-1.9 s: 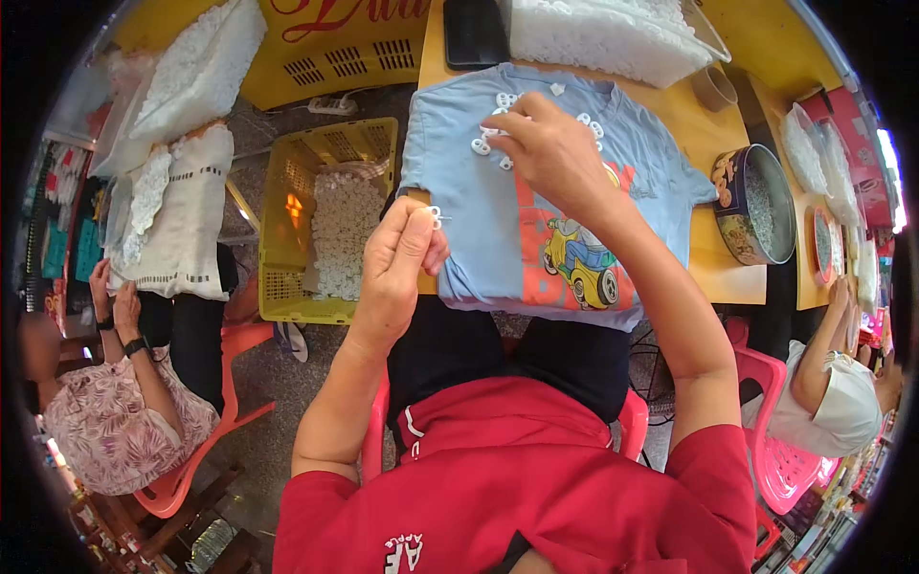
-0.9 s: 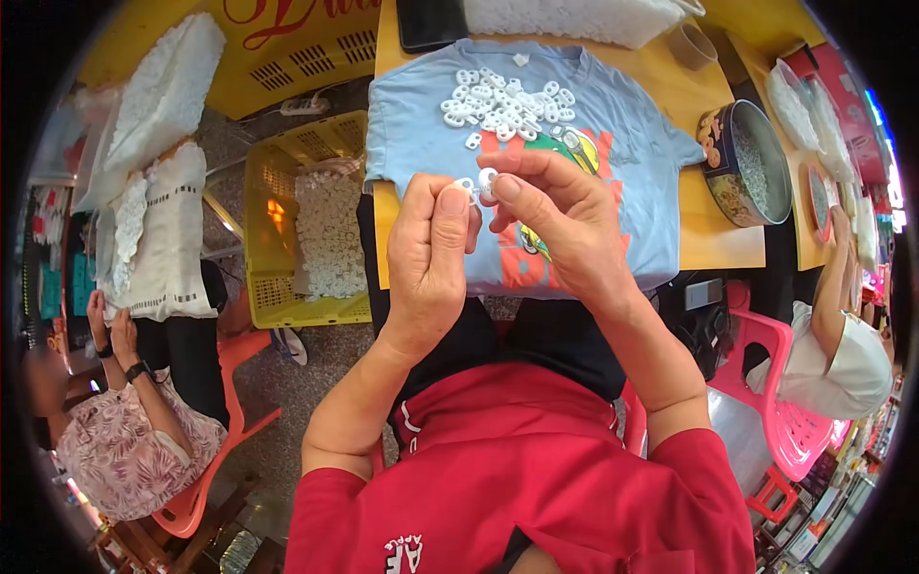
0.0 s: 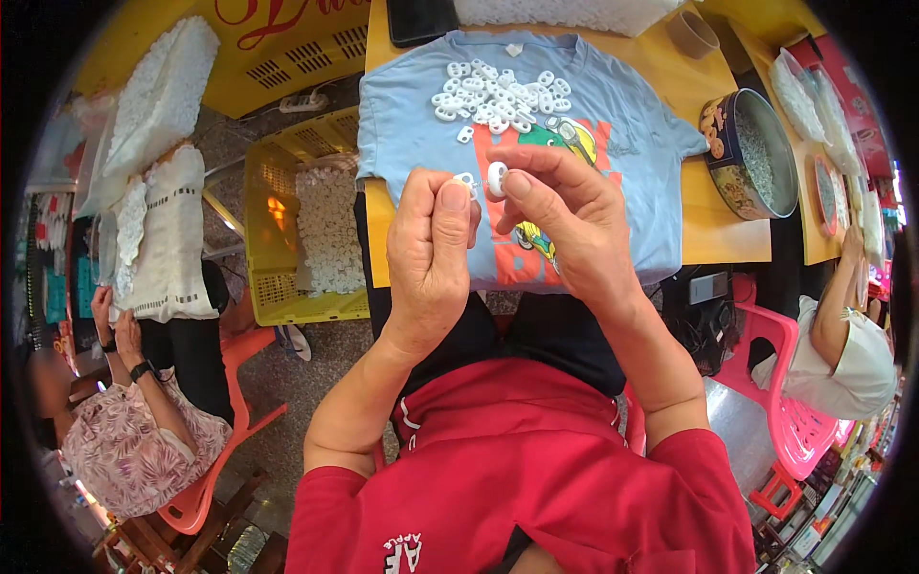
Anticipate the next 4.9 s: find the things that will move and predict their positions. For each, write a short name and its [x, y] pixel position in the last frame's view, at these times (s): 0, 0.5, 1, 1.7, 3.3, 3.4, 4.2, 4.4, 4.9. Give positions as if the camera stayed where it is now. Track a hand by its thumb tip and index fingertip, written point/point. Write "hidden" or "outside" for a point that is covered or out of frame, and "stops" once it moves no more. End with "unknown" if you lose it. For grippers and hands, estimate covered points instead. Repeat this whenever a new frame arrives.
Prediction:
white plastic cord-lock insert: [465, 185] [465, 184] [474, 187] [482, 191] [490, 200] [488, 200] [502, 232] [506, 243] [498, 224]
white oval cord-lock shell: [497, 179] [495, 188] [503, 190] [509, 186] [504, 196] [503, 195] [508, 221] [510, 231] [498, 218]
left hand: [457, 187]/[467, 204] [457, 187]/[469, 202] [465, 191]/[478, 208] [471, 196]/[480, 208] [490, 206]/[499, 218] [488, 207]/[498, 220] [499, 238]/[533, 162] [501, 253]/[542, 178] [504, 233]/[537, 171]
right hand: [516, 181]/[497, 153] [512, 190]/[503, 174] [518, 198]/[504, 176] [530, 194]/[518, 173] [519, 209]/[508, 183] [518, 211]/[507, 185] [531, 224]/[510, 206] [533, 236]/[515, 217] [522, 230]/[508, 215]

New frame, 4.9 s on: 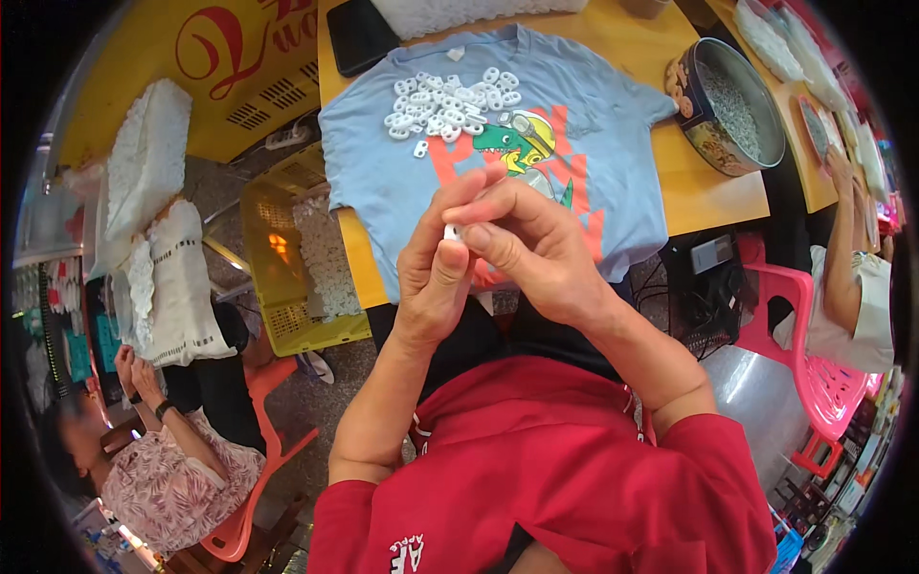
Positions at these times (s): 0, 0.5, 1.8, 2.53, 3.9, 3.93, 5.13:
white plastic cord-lock insert: [451, 235] [304, 229] hidden hidden hidden hidden hidden
white oval cord-lock shell: [451, 230] [303, 226] hidden hidden hidden hidden hidden
white plastic cord-lock insert: [421, 148] [421, 148] [444, 186] [478, 190] [503, 192] [502, 192] [494, 199]
left hand: [454, 245]/[484, 175] [307, 239]/[305, 216] [436, 202]/[435, 171] [469, 203]/[472, 191] [494, 201]/[494, 190] [494, 202]/[495, 191] [487, 210]/[486, 194]
right hand: [477, 236]/[461, 225] [495, 210]/[486, 196] [459, 176]/[457, 193] [497, 193]/[490, 198] [601, 117]/[608, 115] [601, 117]/[609, 115] [526, 193]/[510, 169]

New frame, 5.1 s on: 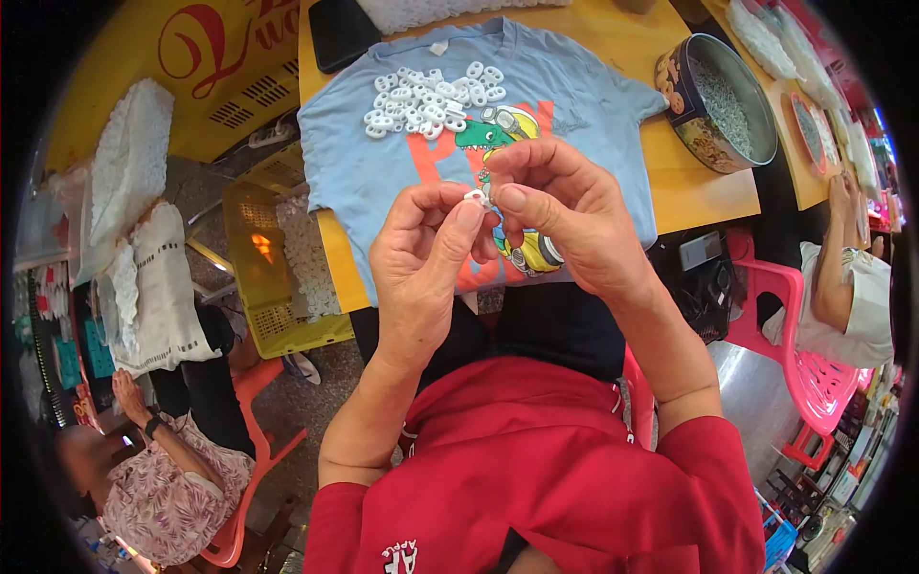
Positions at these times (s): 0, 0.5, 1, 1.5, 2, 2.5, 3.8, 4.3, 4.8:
white plastic cord-lock insert: [475, 198] [473, 206] [470, 202] [460, 199] [454, 195] [470, 212] [476, 223] [484, 233] [486, 233]
small metal spring: [488, 188] [483, 196] [481, 196] [470, 194] [469, 195] [482, 214] [487, 221] hidden hidden
left hand: [468, 210]/[467, 193] [468, 219]/[466, 206] [466, 217]/[463, 209] [458, 212]/[455, 204] [450, 204]/[453, 198] [467, 219]/[476, 236] [461, 218]/[473, 232] [463, 223]/[473, 246] [465, 224]/[473, 243]
right hand: [509, 192]/[492, 166] [508, 196]/[491, 168] [498, 207]/[491, 167] [483, 200]/[471, 167] [490, 188]/[477, 171] [493, 205]/[495, 193] [508, 204]/[512, 215] [511, 204]/[528, 242] [507, 209]/[524, 241]

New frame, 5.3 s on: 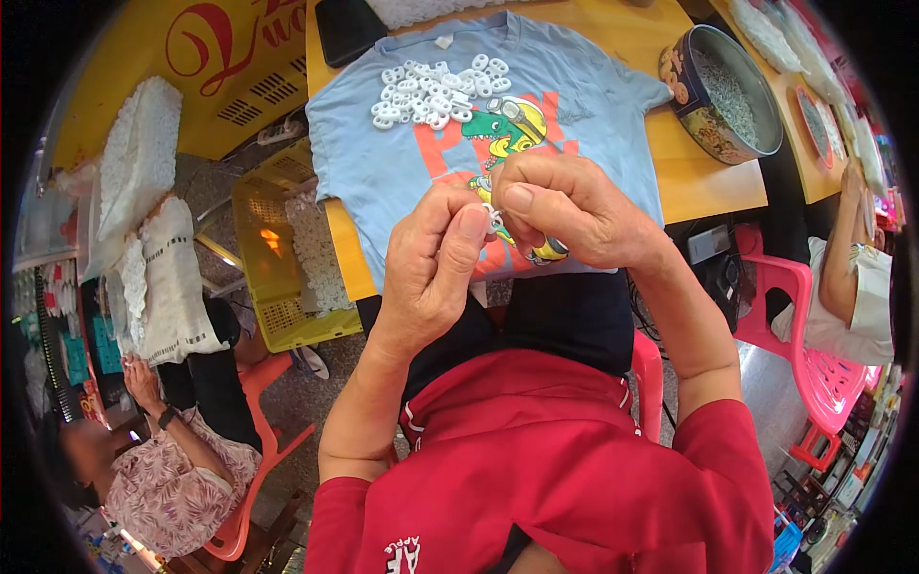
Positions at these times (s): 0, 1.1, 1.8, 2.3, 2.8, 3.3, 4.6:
white plastic cord-lock insert: [490, 215] [469, 188] [474, 192] [468, 181] [452, 206] [471, 186] [414, 189]
left hand: [476, 213]/[480, 227] [457, 177]/[468, 200] [459, 195]/[475, 219] [445, 161]/[461, 197] [435, 199]/[453, 230] [448, 174]/[466, 199] [401, 187]/[414, 197]
right hand: [510, 191]/[528, 223] [492, 183]/[501, 187] [482, 204]/[492, 202] [496, 164]/[504, 164] [466, 212]/[484, 208] [499, 179]/[498, 190] [497, 108]/[504, 103]

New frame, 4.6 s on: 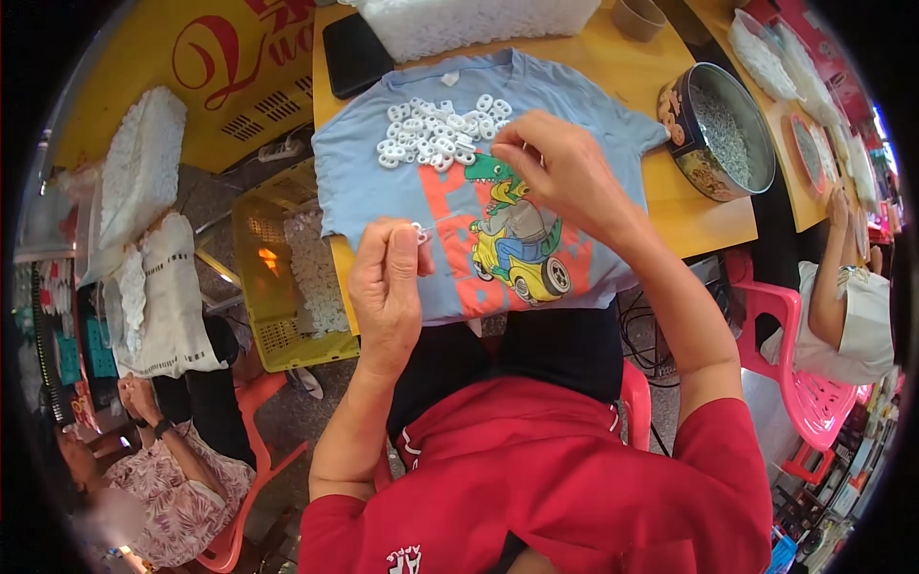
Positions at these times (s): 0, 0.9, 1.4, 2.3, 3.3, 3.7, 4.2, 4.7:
white plastic cord-lock insert: [419, 232] [409, 224] [435, 234] [452, 218] [448, 216] [441, 210] [454, 218] [436, 218]
small metal spring: [432, 234] [420, 220] hidden hidden hidden hidden hidden hidden
white oval cord-lock shell: hidden hidden [464, 188] [487, 207] [474, 206] [484, 195] [471, 202] [478, 205]
left hand: [407, 231]/[419, 240] [394, 224]/[405, 218] [428, 235]/[431, 218] [436, 225]/[444, 216] [438, 219]/[442, 208] [431, 220]/[435, 210] [438, 225]/[441, 216] [431, 230]/[430, 218]
right hand: [500, 152]/[506, 146] [470, 158]/[477, 147] [470, 179]/[448, 178] [500, 211]/[477, 184] [481, 214]/[481, 197] [500, 203]/[485, 184] [497, 204]/[479, 198] [504, 204]/[486, 191]

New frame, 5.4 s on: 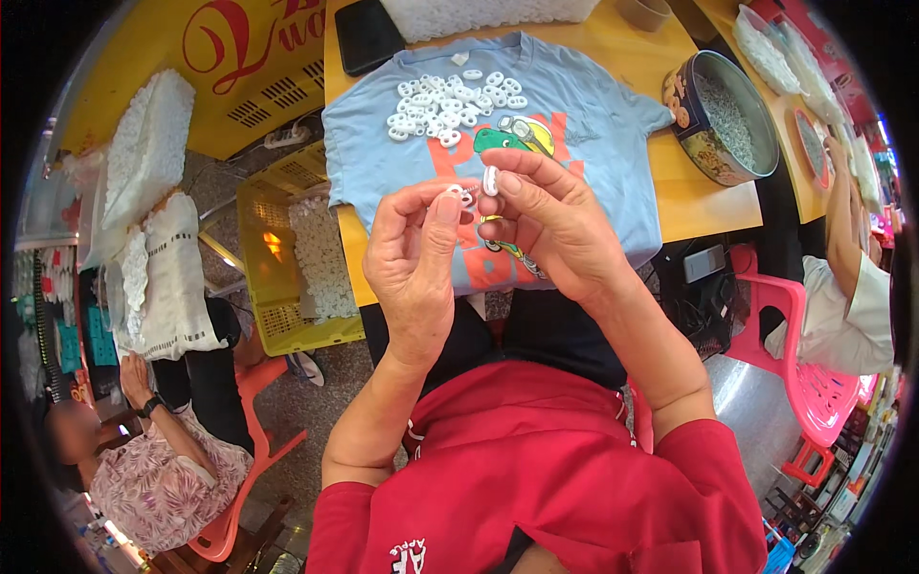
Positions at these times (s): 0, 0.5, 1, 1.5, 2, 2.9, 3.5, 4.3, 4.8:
white plastic cord-lock insert: [459, 195] [466, 193] [467, 187] [467, 188] [456, 201] [435, 252] [404, 229] hidden hidden
white oval cord-lock shell: [491, 181] [492, 181] [487, 173] [476, 181] [463, 194] [437, 239] [405, 223] hidden hidden
left hand: [450, 205]/[450, 189] [457, 201]/[454, 191] [462, 195]/[457, 190] [456, 195]/[460, 198] [451, 208]/[460, 219] [404, 272]/[480, 191] [347, 238]/[419, 158] [372, 216]/[407, 183] [385, 208]/[413, 188]
right hand: [512, 177]/[486, 156] [514, 178]/[495, 157] [503, 180]/[488, 160] [494, 191]/[478, 163] [482, 210]/[470, 180] [461, 244]/[434, 228] [420, 231]/[399, 214] [496, 113]/[498, 106] [494, 109]/[494, 100]

